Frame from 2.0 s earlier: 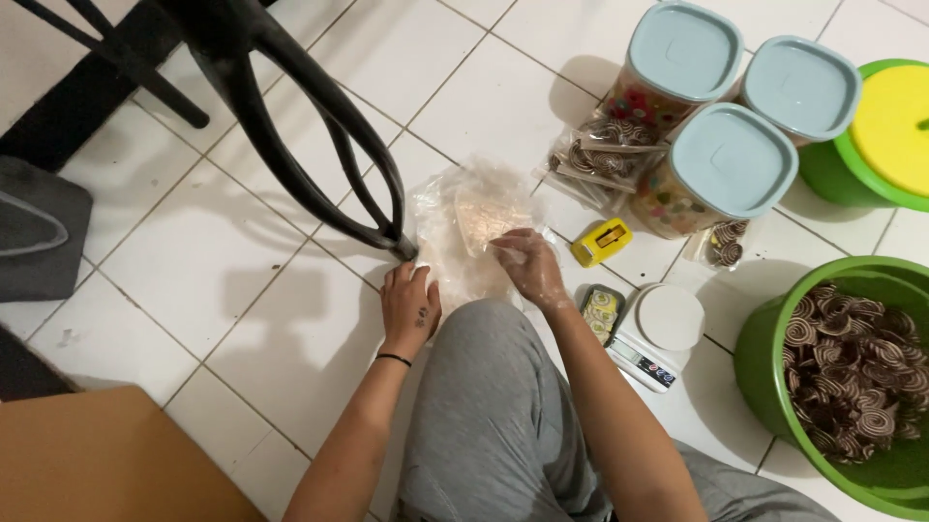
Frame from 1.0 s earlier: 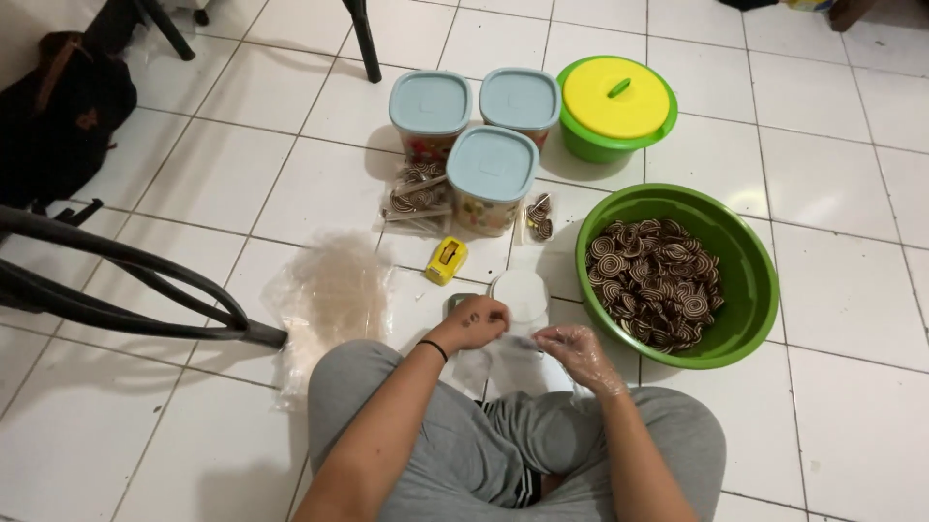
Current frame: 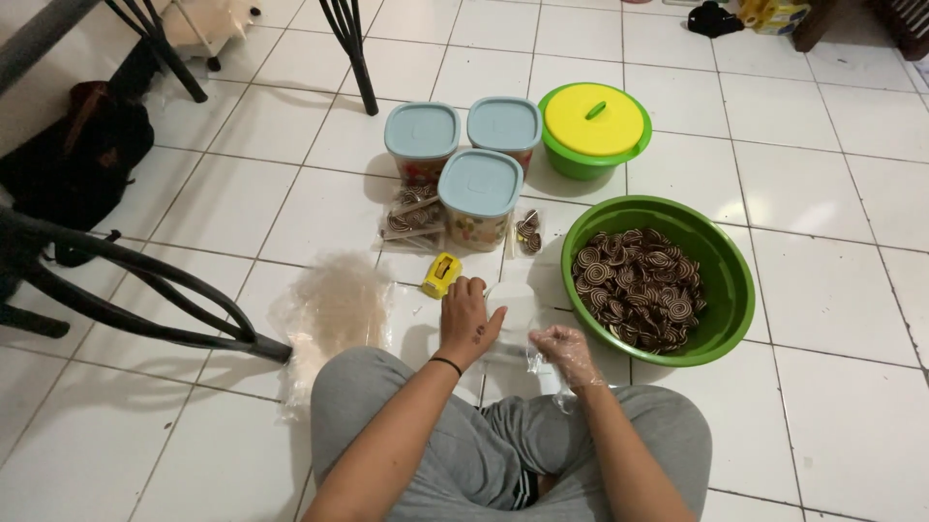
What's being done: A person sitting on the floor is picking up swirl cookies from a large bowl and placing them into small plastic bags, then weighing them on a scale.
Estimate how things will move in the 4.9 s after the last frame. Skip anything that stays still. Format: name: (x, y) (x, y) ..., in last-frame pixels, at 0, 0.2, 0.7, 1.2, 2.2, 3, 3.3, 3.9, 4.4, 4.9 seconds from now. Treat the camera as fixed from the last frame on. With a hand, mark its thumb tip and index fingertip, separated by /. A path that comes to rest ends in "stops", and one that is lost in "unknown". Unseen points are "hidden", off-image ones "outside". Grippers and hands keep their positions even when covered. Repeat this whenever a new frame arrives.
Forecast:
small clear plastic bag: (515, 331) (517, 332) (522, 357) (519, 351) (520, 343) (506, 299) (503, 300) (515, 300) (515, 317) (523, 315)
left hand: (502, 311)/(486, 292) (530, 324)/(507, 328) (520, 323)/(513, 343) (514, 324)/(505, 340) (501, 311)/(497, 327) (531, 321)/(527, 324) (537, 334)/(525, 347) (545, 330)/(529, 321) (507, 289)/(511, 295) (493, 284)/(497, 296)
right hand: (531, 335)/(537, 341) (530, 336)/(536, 338) (521, 345)/(532, 350) (540, 327)/(546, 337) (523, 335)/(524, 329) (522, 326)/(510, 318) (529, 314)/(512, 300) (511, 328)/(514, 297) (525, 315)/(515, 296) (515, 314)/(504, 290)

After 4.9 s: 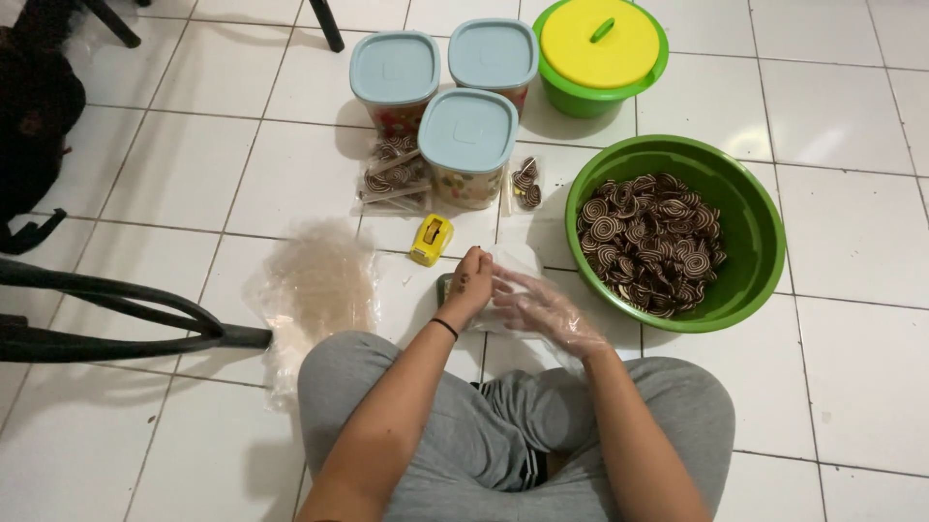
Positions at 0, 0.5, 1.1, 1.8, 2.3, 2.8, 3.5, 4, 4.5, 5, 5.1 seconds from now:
small clear plastic bag: (520, 290) (518, 289) (518, 288) (521, 283) (527, 277) (507, 254) (512, 251) stops
large green bowl of cookies: (675, 232) (675, 232) (675, 232) (675, 232) (675, 232) (670, 234) (645, 253) (658, 247) stops
left hand: (486, 255)/(491, 268) (506, 257)/(518, 264) (496, 255)/(511, 263) (507, 272)/(508, 269) (480, 249)/(495, 255) (488, 259)/(488, 252) (480, 264)/(489, 259) stops
right hand: (510, 296)/(497, 265) (516, 303)/(504, 263) (523, 301)/(503, 276) (530, 294)/(524, 264) (581, 277)/(561, 250) (578, 291)/(581, 269) (567, 300)/(572, 242) (603, 277)/(597, 251) (586, 287)/(586, 251) (602, 275)/(610, 261) (606, 271)/(614, 262)

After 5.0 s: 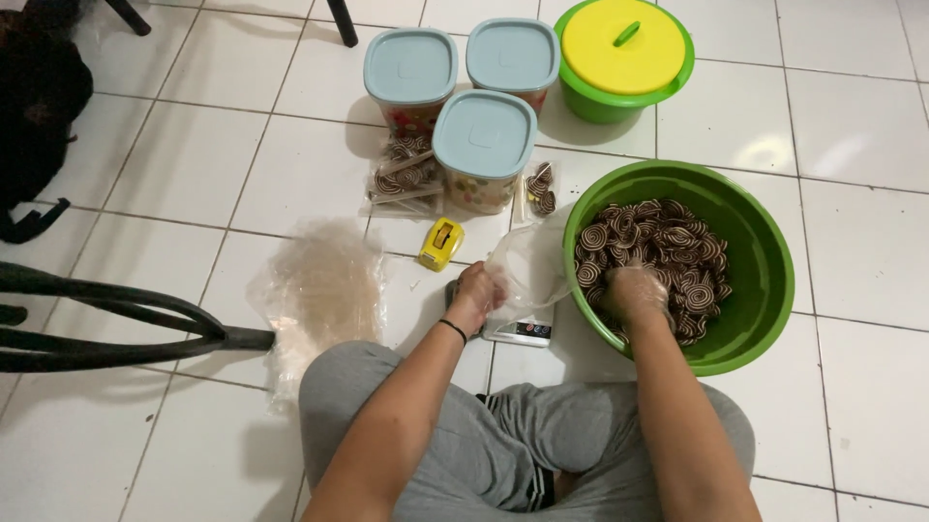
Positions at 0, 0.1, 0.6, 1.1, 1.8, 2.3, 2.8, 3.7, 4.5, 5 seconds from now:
handful of swirl cookies: hidden hidden hidden (615, 277) (576, 254) (554, 257) (547, 260) (500, 289) stops
left hand: (485, 273)/(497, 265) (487, 274)/(498, 266) (494, 270)/(499, 267) (490, 272)/(498, 267) (489, 267)/(495, 265) (502, 267)/(512, 269) (501, 262)/(510, 264) (498, 244)/(502, 261) (488, 254)/(497, 265) (491, 252)/(499, 268)
right hand: (616, 291)/(624, 277) (620, 287)/(628, 278) (602, 303)/(605, 289) (607, 292)/(603, 284) (570, 276)/(561, 254) (558, 276)/(539, 257) (553, 285)/(530, 251) (595, 203)/(580, 220) (617, 294)/(615, 292) (627, 286)/(632, 280)

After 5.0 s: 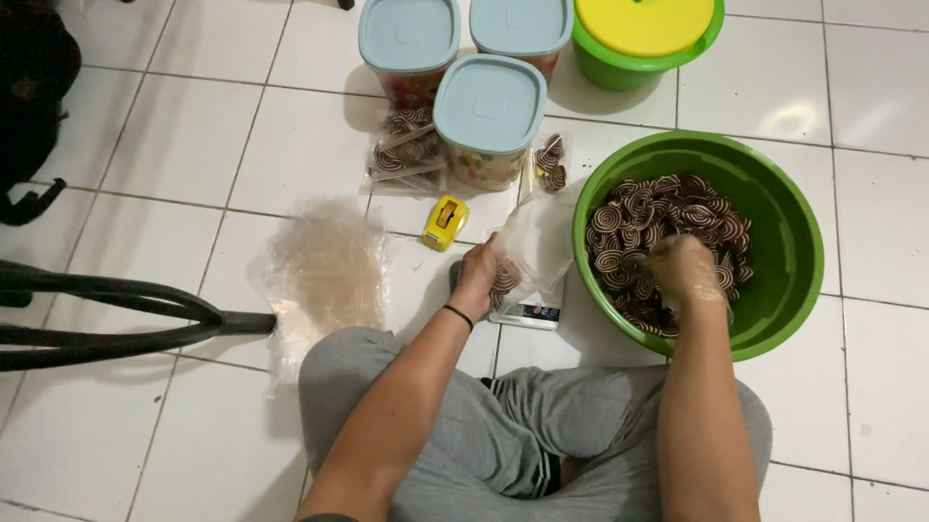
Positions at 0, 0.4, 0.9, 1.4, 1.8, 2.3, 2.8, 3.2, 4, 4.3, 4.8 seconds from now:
small clear plastic bag: (533, 251) (540, 248) (531, 257) (532, 257) (541, 257) (544, 253) (544, 262) (543, 247) (547, 222) (565, 246) (522, 217)
handful of swirl cookies: (505, 277) (509, 278) (512, 277) (516, 276) (524, 282) (526, 279) (530, 292) (526, 281) (537, 272) (569, 294) (544, 257)
handful of swirl cookies: (643, 262) (622, 235) (532, 257) (524, 251) (519, 237) (527, 233) (519, 258) (516, 241) (509, 242) (543, 281) (521, 250)
left hand: (497, 231)/(507, 248) (496, 234)/(505, 253) (490, 216)/(496, 234) (510, 221)/(507, 251) (530, 230)/(528, 240) (508, 219)/(504, 235) (528, 241)/(526, 239) (510, 231)/(505, 233) (480, 227)/(504, 214) (487, 252)/(523, 217) (517, 233)/(512, 230)
right hand: (642, 267)/(647, 259) (642, 235)/(641, 211) (533, 255)/(539, 245) (528, 258)/(530, 228) (531, 257)/(528, 234) (543, 234)/(544, 237) (547, 269)/(552, 264) (569, 230)/(566, 236) (600, 246)/(600, 242) (599, 252)/(600, 245) (580, 249)/(611, 210)

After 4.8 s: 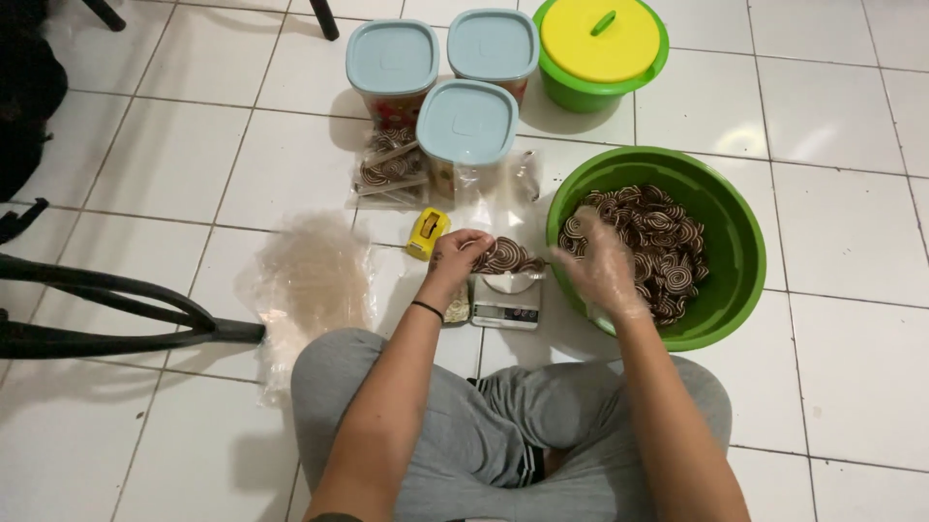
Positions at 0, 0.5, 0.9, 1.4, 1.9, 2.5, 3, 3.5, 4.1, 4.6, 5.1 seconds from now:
small clear plastic bag: (498, 225) (486, 232) (513, 251) (510, 244) (508, 247) (508, 247) (507, 244) (525, 251) (531, 246) (544, 263) (558, 259)
large green bowl of cookies: (656, 248) (671, 236) stops
handful of swirl cookies: (520, 262) (512, 267) (522, 279) (517, 270) (514, 267) (514, 267) (512, 267) (523, 279) (530, 279) (530, 298) (540, 296)
handful of swirl cookies: (498, 255) (490, 260) (487, 277) (490, 264) (486, 261) (486, 261) (489, 262) (495, 278) (506, 273) (519, 283) (526, 263)
left hand: (493, 240)/(489, 238) (484, 238)/(485, 241) (493, 254)/(499, 261) (470, 248)/(470, 254) (477, 312)/(451, 260) (474, 283)/(457, 249) (479, 264)/(453, 240) (513, 261)/(509, 246) (523, 253)/(517, 239) (521, 253)/(525, 264) (535, 278)/(537, 252)
right hand: (552, 250)/(578, 215) (572, 280)/(580, 251) (529, 261)/(531, 258) (531, 256)/(545, 249) (534, 281)/(549, 285) (527, 263)/(548, 257) (533, 254)/(535, 255) (574, 238)/(576, 236) (574, 252)/(560, 261) (537, 299)/(539, 278) (547, 287)/(552, 265)

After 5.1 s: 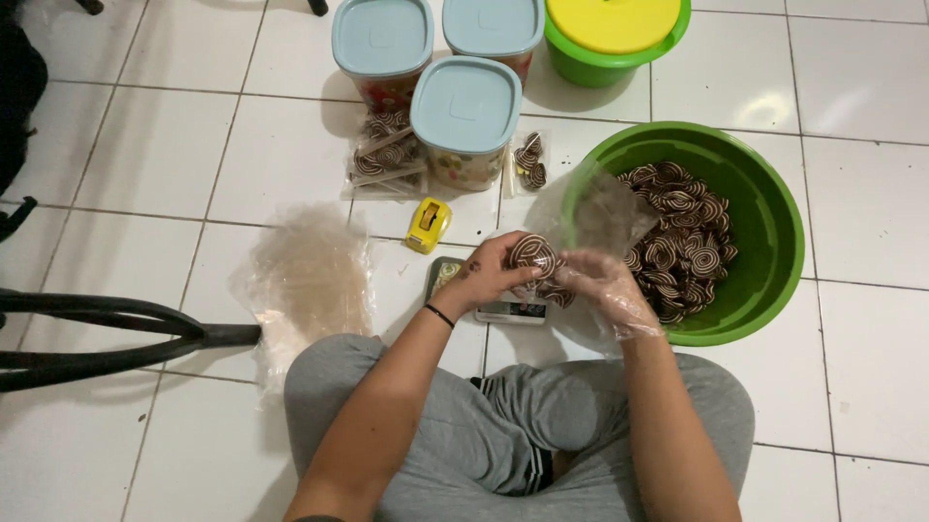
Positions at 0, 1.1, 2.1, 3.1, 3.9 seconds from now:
small clear plastic bag: (566, 249) (553, 258) (568, 251) (554, 262) (587, 244)
handful of swirl cookies: (547, 289) (538, 294) (551, 279) (540, 291) (577, 285)
handful of swirl cookies: (531, 255) (519, 265) (532, 246) (522, 258) (553, 269)
left hand: (541, 272)/(543, 243) (543, 270)/(539, 247) (529, 256)/(533, 244) (538, 258)/(534, 269) (580, 234)/(576, 233)
right hand: (554, 280)/(559, 256) (530, 293)/(536, 257) (549, 281)/(559, 251) (532, 307)/(538, 267) (601, 263)/(601, 276)

